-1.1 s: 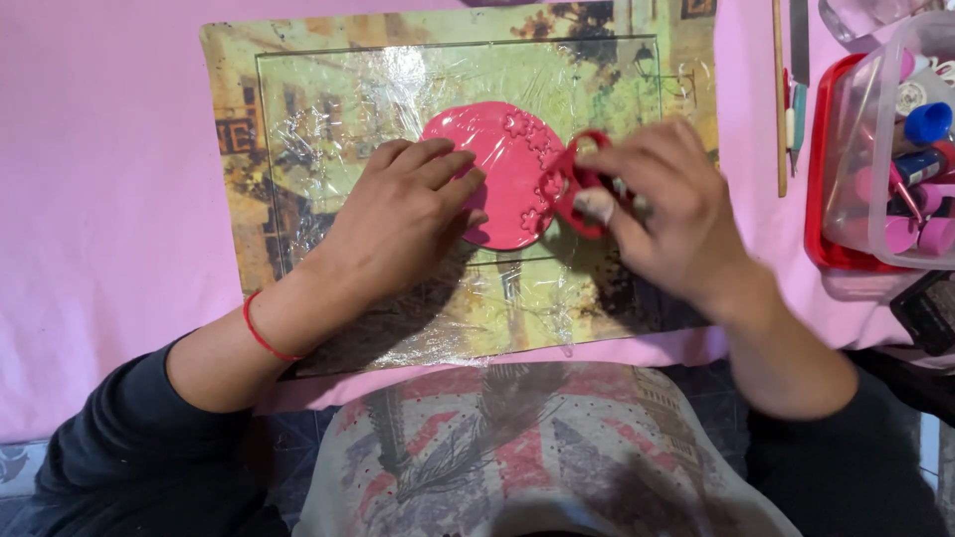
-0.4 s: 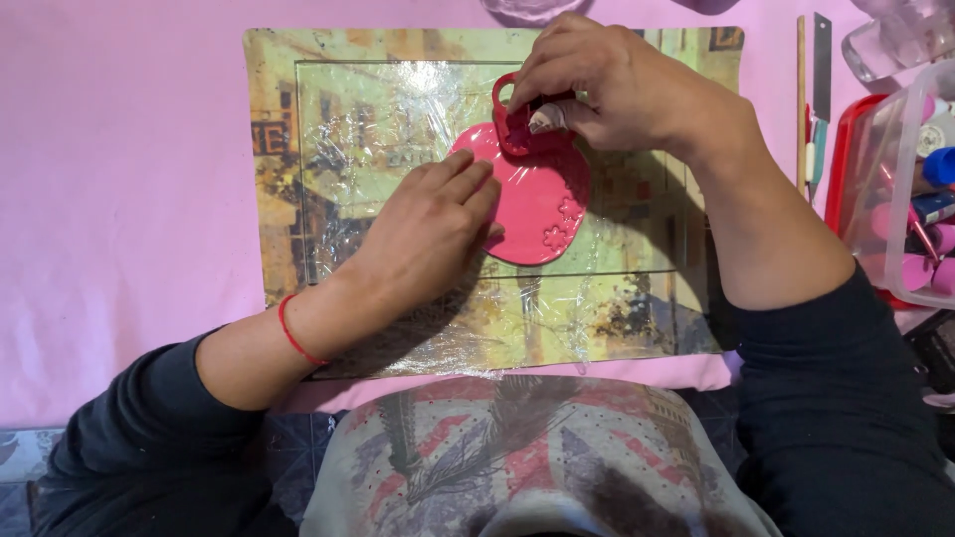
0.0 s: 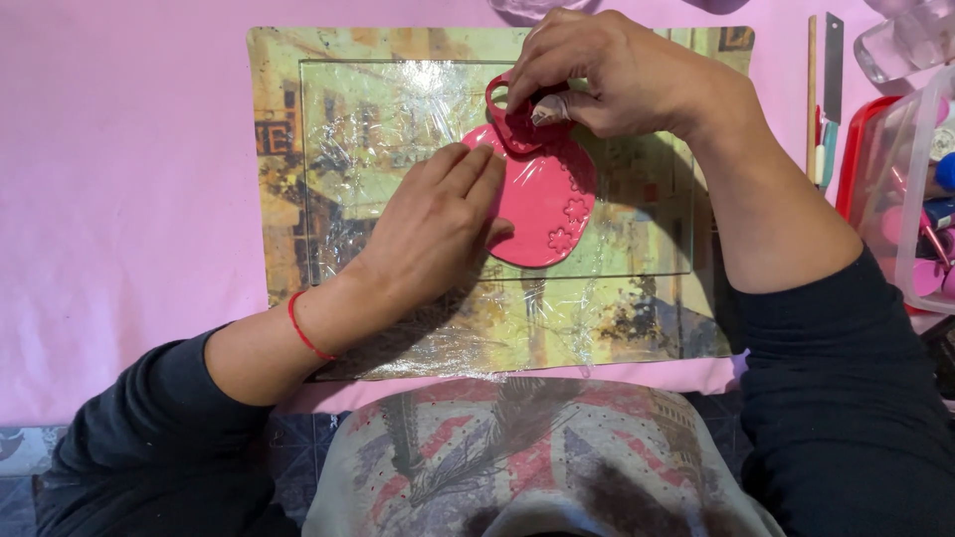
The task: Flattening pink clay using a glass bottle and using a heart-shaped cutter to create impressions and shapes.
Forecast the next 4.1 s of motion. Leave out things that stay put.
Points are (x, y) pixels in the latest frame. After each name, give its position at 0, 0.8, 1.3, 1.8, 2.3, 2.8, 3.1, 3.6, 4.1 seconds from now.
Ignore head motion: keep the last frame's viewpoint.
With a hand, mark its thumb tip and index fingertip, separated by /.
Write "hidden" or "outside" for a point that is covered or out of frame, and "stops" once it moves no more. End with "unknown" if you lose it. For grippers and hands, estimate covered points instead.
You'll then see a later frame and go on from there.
red plastic shape cutter: (522, 116) (521, 109) (522, 108) (521, 101) (521, 101) (524, 97) (526, 73) (480, 104) (481, 110)
left hand: (507, 223)/(498, 157) (516, 218)/(508, 136) (518, 218)/(515, 138) (538, 222)/(530, 135) (540, 216)/(512, 153) (529, 217)/(521, 131) (460, 168)/(459, 123) (478, 193)/(476, 136) (490, 194)/(476, 141)
right hand: (557, 112)/(517, 103) (555, 98)/(511, 101) (552, 103)/(514, 103) (550, 100)/(513, 97) (537, 106)/(509, 102) (545, 106)/(519, 102) (565, 77)/(529, 69) (506, 108)/(476, 114) (510, 105)/(471, 112)

